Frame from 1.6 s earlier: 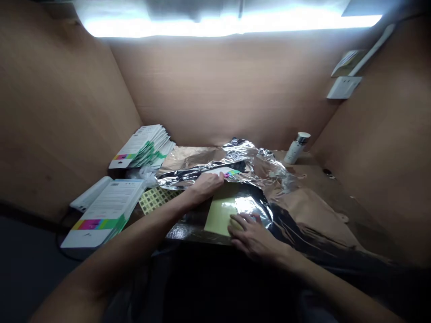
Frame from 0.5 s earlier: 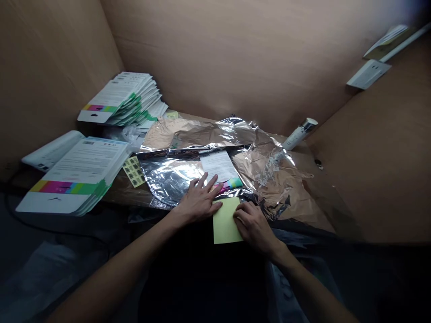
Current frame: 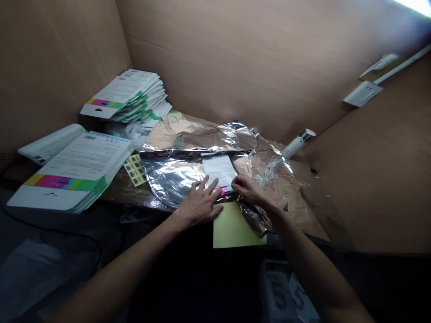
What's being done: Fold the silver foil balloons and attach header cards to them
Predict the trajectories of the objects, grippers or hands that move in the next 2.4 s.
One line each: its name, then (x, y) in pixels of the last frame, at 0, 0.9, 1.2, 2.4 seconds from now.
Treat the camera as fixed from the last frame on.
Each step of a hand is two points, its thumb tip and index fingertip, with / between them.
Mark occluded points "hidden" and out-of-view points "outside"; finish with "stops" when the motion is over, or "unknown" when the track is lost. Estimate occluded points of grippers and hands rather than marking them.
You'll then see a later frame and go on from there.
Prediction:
number 5 balloon packet with rainbow header: (220, 175) (220, 175) (218, 173) (301, 267)
left hand: (222, 207)/(222, 193) (223, 207)/(222, 189) (214, 186)/(217, 179) (302, 252)/(283, 241)
right hand: (233, 185)/(234, 189) (228, 175)/(237, 180) (233, 167)/(230, 179) (338, 315)/(317, 277)

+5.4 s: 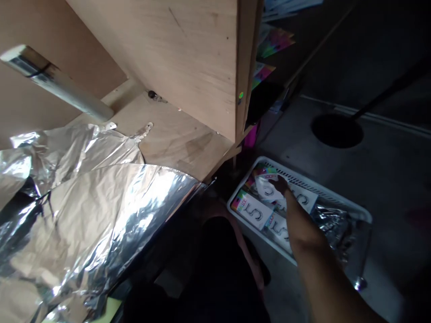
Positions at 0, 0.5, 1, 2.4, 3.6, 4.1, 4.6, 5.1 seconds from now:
silver foil number balloon: hidden hidden (124, 207) (158, 257) (123, 215) (91, 247) (67, 243) (65, 258)

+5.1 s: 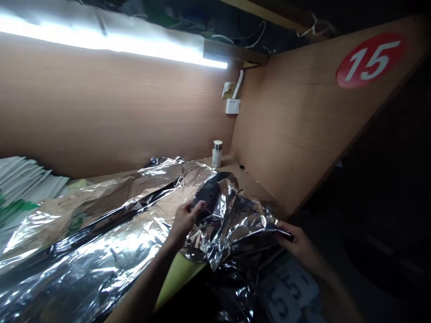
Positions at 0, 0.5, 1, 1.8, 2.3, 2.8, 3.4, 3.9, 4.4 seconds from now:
silver foil number balloon: (229, 220) (236, 228) (180, 209) (187, 219) (169, 227) (131, 270) (136, 272) (116, 280) (97, 299)
left hand: (205, 204)/(202, 214) (218, 256)/(216, 221) (179, 224)/(189, 224) (176, 232)/(168, 216) (172, 274)/(162, 235) outside outside/(100, 314) outside/(18, 310) outside
right hand: (271, 235)/(264, 230) (281, 234)/(282, 231) (168, 164)/(173, 150) (200, 209)/(207, 212) (173, 200)/(180, 204) outside (143, 231)/(155, 234) (110, 227)/(106, 227) (141, 251)/(124, 230)

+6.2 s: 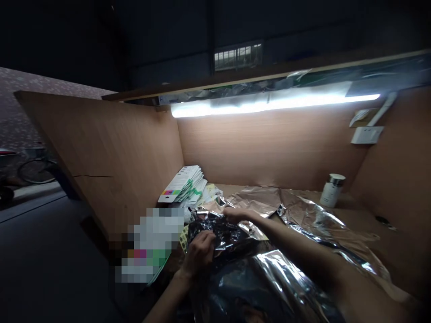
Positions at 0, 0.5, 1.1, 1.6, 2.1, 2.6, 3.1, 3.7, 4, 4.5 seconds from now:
silver foil number balloon: (242, 260) (264, 248) (283, 267) (292, 283) (288, 244) (276, 250) (278, 263) (242, 303) (227, 306) (231, 267)
left hand: (213, 238)/(217, 230) (231, 217)/(224, 206) (234, 216)/(236, 207) (260, 237)/(265, 246) (263, 218)/(259, 222) (256, 224)/(253, 226) (273, 277)/(283, 271) outside/(244, 289) outside/(215, 304) (203, 280)/(205, 277)

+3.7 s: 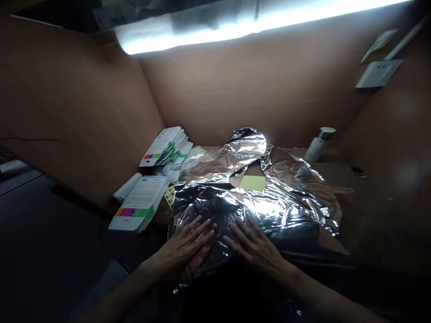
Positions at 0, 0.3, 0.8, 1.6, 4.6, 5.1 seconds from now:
silver foil number balloon: (215, 242) (204, 245) (209, 218) (207, 211) (265, 238) (265, 230)
white card sleeve with rainbow header: (140, 201) (140, 201) (140, 201) (140, 201) (212, 208) (213, 204)
left hand: (199, 271)/(216, 233) (173, 258)/(192, 245) (184, 229)/(186, 227) (188, 207)/(188, 209) (190, 212)/(223, 200) (202, 218)/(231, 199)
right hand: (240, 251)/(225, 239) (231, 243)/(220, 234) (230, 223)/(233, 229) (228, 200)/(233, 204) (259, 211)/(247, 211) (261, 221)/(249, 216)

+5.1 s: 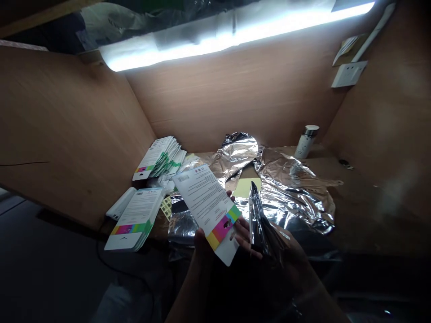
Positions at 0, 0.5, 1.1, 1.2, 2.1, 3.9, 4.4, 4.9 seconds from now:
silver foil number balloon: (264, 231) (256, 239) (248, 247) (245, 245) hidden hidden hidden hidden
white card sleeve with rainbow header: (210, 211) (207, 207) (210, 205) (211, 204) (237, 219) (232, 210) stops
left hand: (200, 227)/(228, 203) (213, 234)/(224, 221) (204, 223)/(225, 196) (210, 224)/(228, 198) (224, 208)/(228, 199) (227, 219)/(230, 213) (232, 224)/(230, 213) (231, 223)/(228, 212)

